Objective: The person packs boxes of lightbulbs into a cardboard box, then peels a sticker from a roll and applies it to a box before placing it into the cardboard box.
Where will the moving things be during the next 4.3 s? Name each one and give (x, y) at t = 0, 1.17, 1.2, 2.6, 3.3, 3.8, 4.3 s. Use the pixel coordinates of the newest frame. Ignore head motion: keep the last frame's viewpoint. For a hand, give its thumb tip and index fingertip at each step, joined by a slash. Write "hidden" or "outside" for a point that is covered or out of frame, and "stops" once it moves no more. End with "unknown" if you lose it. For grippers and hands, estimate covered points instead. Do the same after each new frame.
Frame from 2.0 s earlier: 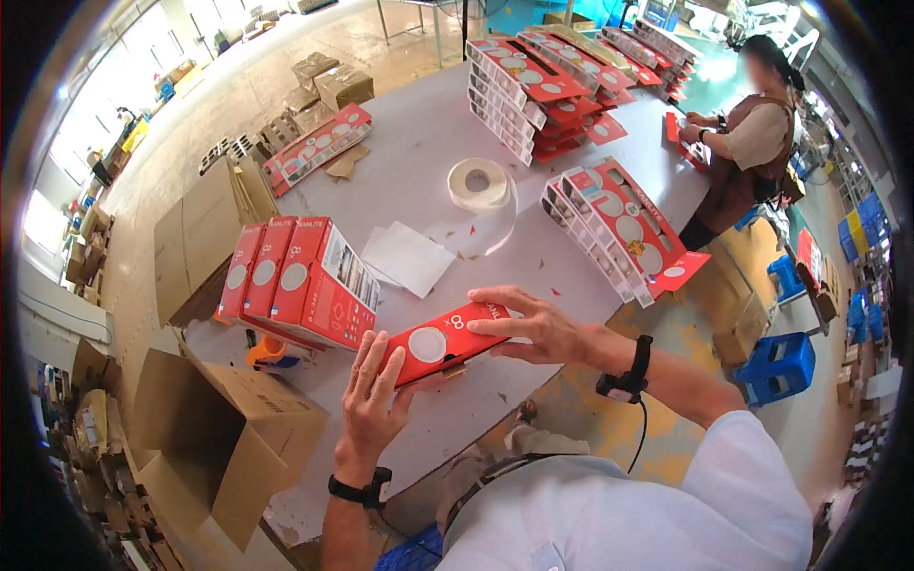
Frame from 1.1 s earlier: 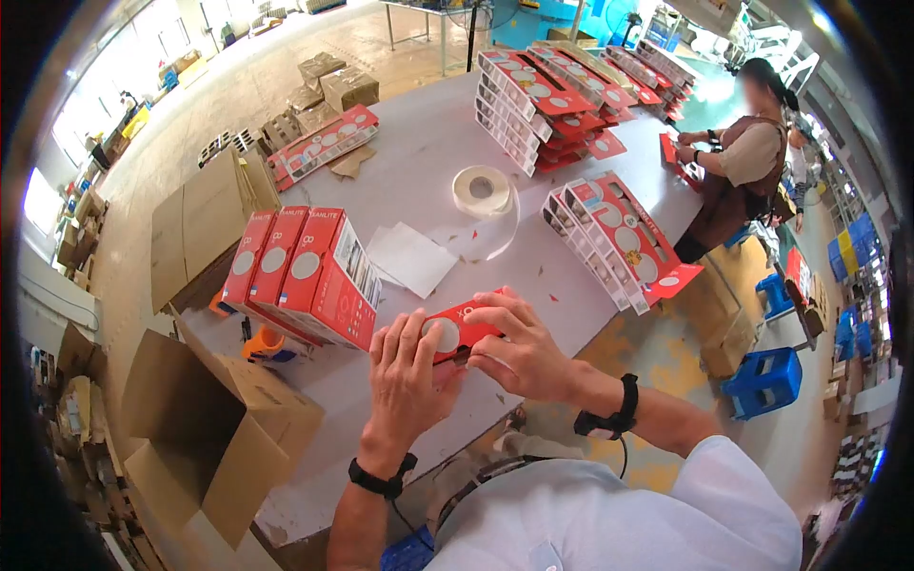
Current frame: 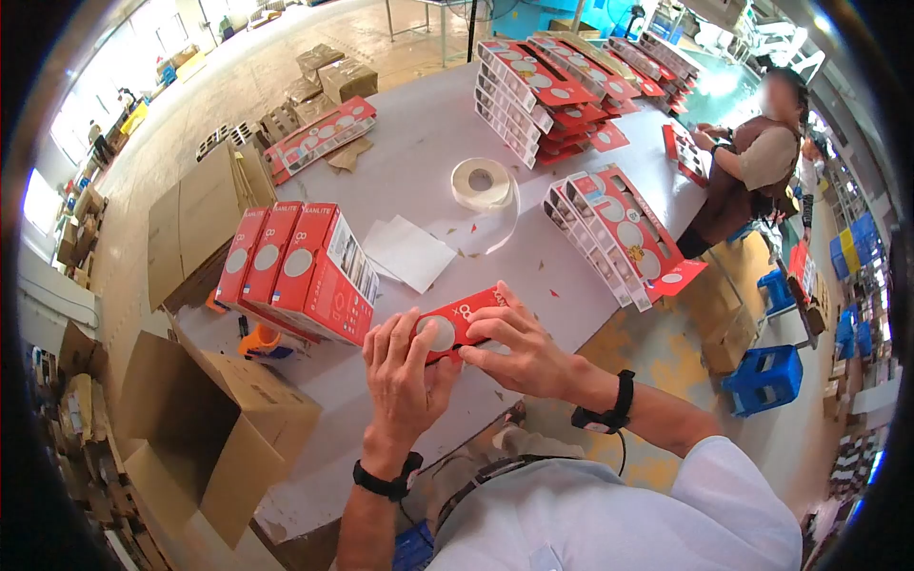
left hand: (444, 359)/(433, 326) (464, 359)/(442, 329) (465, 359)/(443, 329) (471, 364)/(446, 327) (465, 358)/(439, 327) (452, 360)/(433, 327) (452, 357)/(435, 327)

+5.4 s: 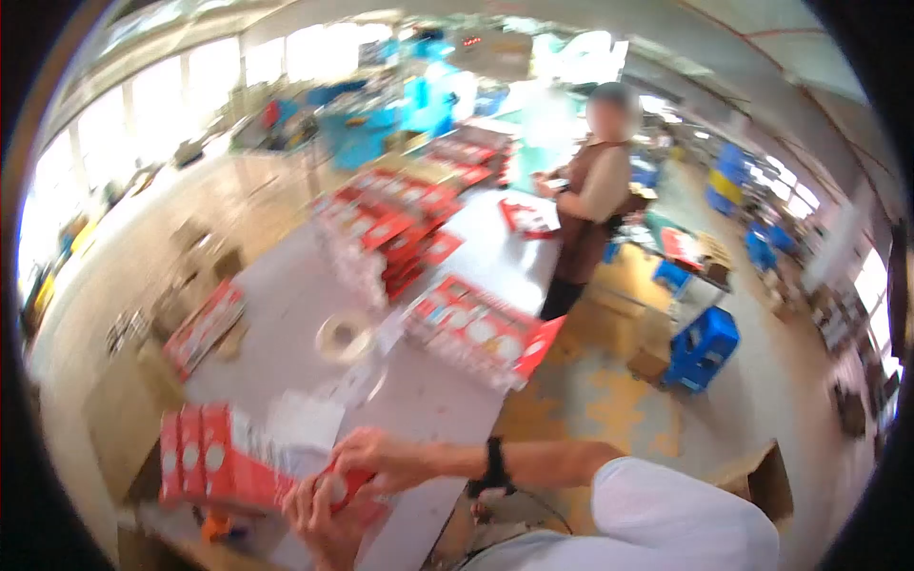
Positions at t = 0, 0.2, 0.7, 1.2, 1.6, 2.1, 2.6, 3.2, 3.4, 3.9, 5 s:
red lightbulb box: (350, 488) (351, 496) (352, 490) (324, 488) (262, 461) (269, 477) (279, 472) stops
sticker roll with white backing strip: (344, 337) (344, 337) (344, 337) (344, 337) (344, 337) (344, 337) (344, 337) (344, 335) (345, 335) (351, 348) (342, 358)
left hand: (363, 493)/(331, 481) (356, 494)/(335, 482) (366, 493)/(334, 466) (333, 524)/(291, 504) (279, 508)/(251, 499) (278, 506)/(244, 492) (345, 519)/(334, 511) (389, 517)/(384, 511) (397, 499)/(389, 492) (404, 481)/(399, 472) (391, 499)/(395, 500)
right hand: (365, 494)/(345, 478) (365, 498)/(342, 477) (367, 500)/(338, 467) (341, 492)/(304, 479) (280, 464)/(249, 440) (418, 451)/(416, 443) (406, 396)/(393, 387) (403, 400)/(405, 400) (412, 411)/(412, 410) (429, 471)/(428, 469) (415, 486)/(422, 493)

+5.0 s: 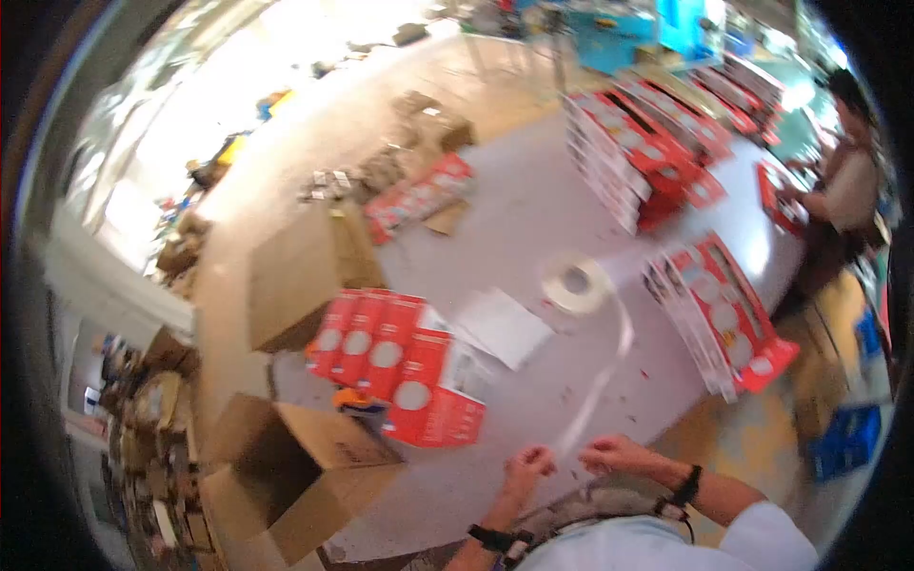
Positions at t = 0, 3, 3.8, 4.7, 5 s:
sticker roll with white backing strip: (576, 284) hidden (598, 281) stops

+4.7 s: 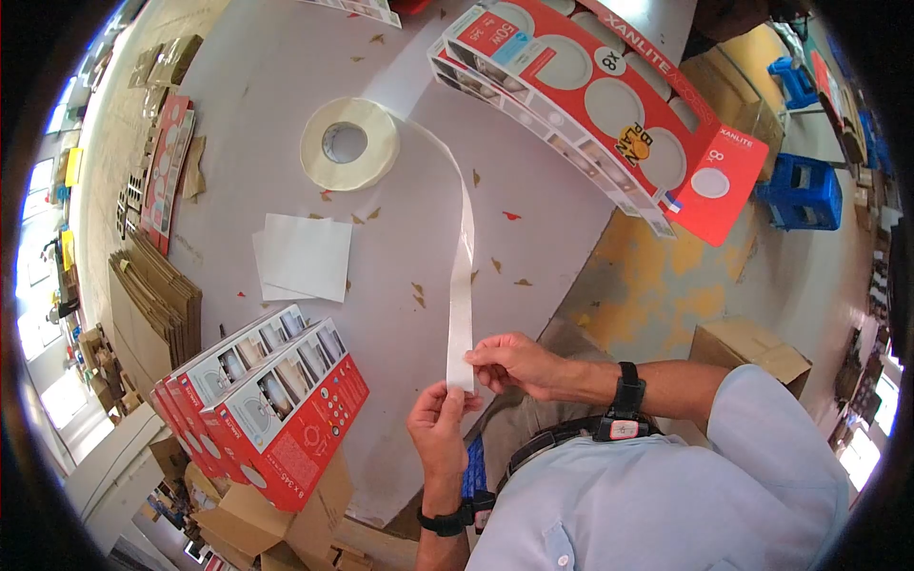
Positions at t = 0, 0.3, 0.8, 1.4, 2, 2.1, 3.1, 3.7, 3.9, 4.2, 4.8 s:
sticker roll with white backing strip: (348, 144) (348, 146) (343, 154) (335, 163) (333, 169) (332, 170) (337, 160) (331, 168) (330, 172) (329, 178) (336, 171)
left hand: (454, 389)/(458, 383) (450, 395)/(455, 389) (456, 400)/(455, 392) (459, 408)/(460, 402) (459, 417)/(463, 409) (453, 418)/(458, 409) (453, 410)/(455, 404) (457, 412)/(457, 402) (460, 418)/(460, 410) (469, 432)/(469, 429) (438, 424)/(444, 418)
right hand: (468, 354)/(474, 370) (469, 363)/(476, 376) (478, 399)/(477, 392) (474, 412)/(480, 407) (482, 410)/(479, 406) (483, 407)/(479, 404) (474, 388)/(479, 388) (470, 417)/(477, 409) (470, 424)/(477, 416) (478, 429)/(481, 427) (466, 392)/(471, 403)

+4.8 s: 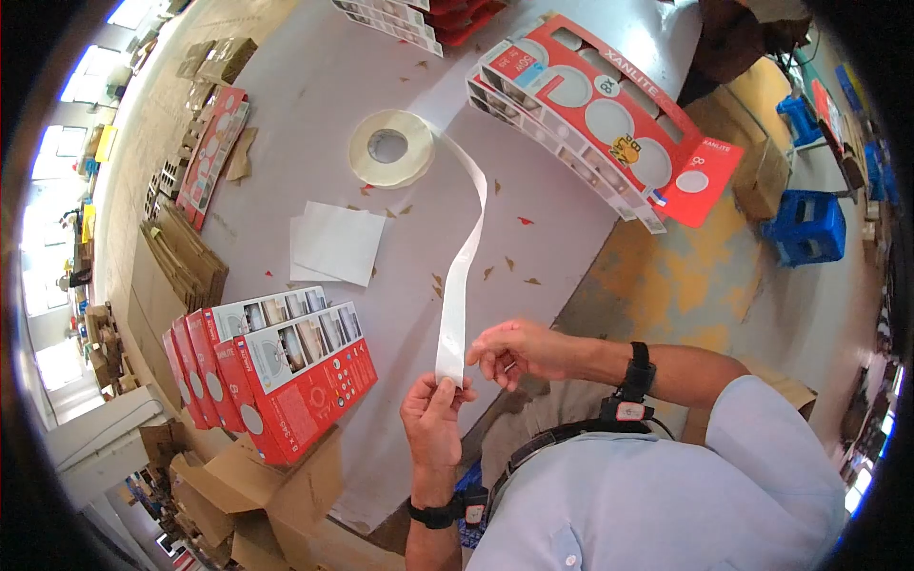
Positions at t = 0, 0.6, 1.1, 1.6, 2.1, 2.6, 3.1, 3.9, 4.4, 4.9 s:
left hand: (445, 382)/(452, 377) (455, 367)/(459, 368) (457, 363)/(459, 359) (461, 359)/(463, 355) (457, 357)/(464, 354) (456, 362)/(459, 354) (455, 370)/(459, 363) (461, 379)/(463, 373) (458, 375)/(460, 372) (462, 392)/(462, 386)
right hand: (475, 350)/(479, 363) (472, 337)/(475, 352) (472, 332)/(472, 354) (479, 329)/(480, 345) (482, 321)/(484, 340) (475, 325)/(478, 343) (473, 333)/(478, 349) (473, 339)/(478, 357) (478, 368)/(478, 361) (475, 386)/(474, 383)

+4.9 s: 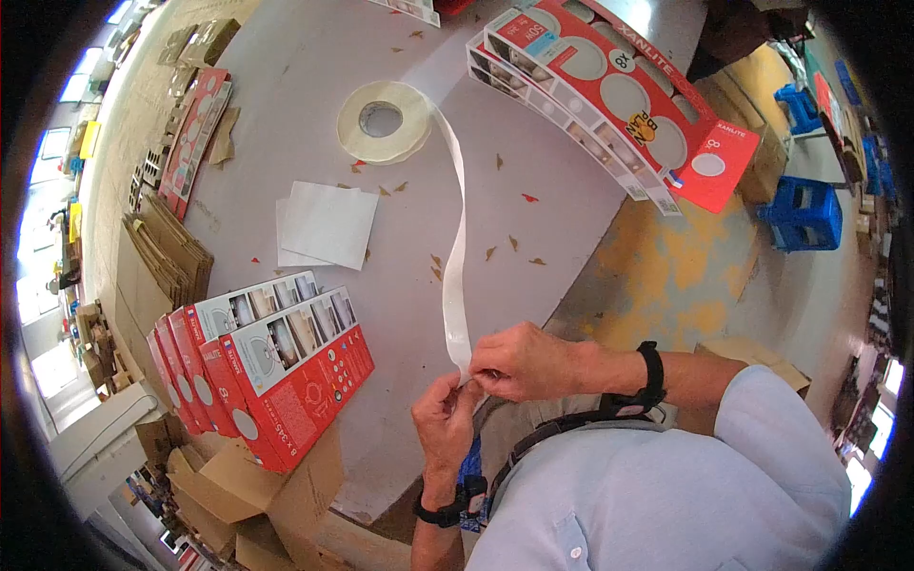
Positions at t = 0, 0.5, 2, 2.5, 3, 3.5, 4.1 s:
sticker roll with white backing strip: (384, 121) (384, 125) (379, 128) (381, 129) (378, 131) (368, 135) (349, 146)
left hand: (470, 383)/(470, 378) (477, 396)/(476, 389) (465, 391)/(467, 388) (473, 401)/(473, 398) (461, 402)/(467, 397) (431, 413)/(439, 407) (423, 406)/(406, 388)
right hand: (485, 378)/(483, 374) (492, 389)/(498, 384) (476, 393)/(485, 386) (486, 399)/(493, 394) (489, 377)/(491, 381) (484, 368)/(487, 370) (446, 369)/(449, 372)

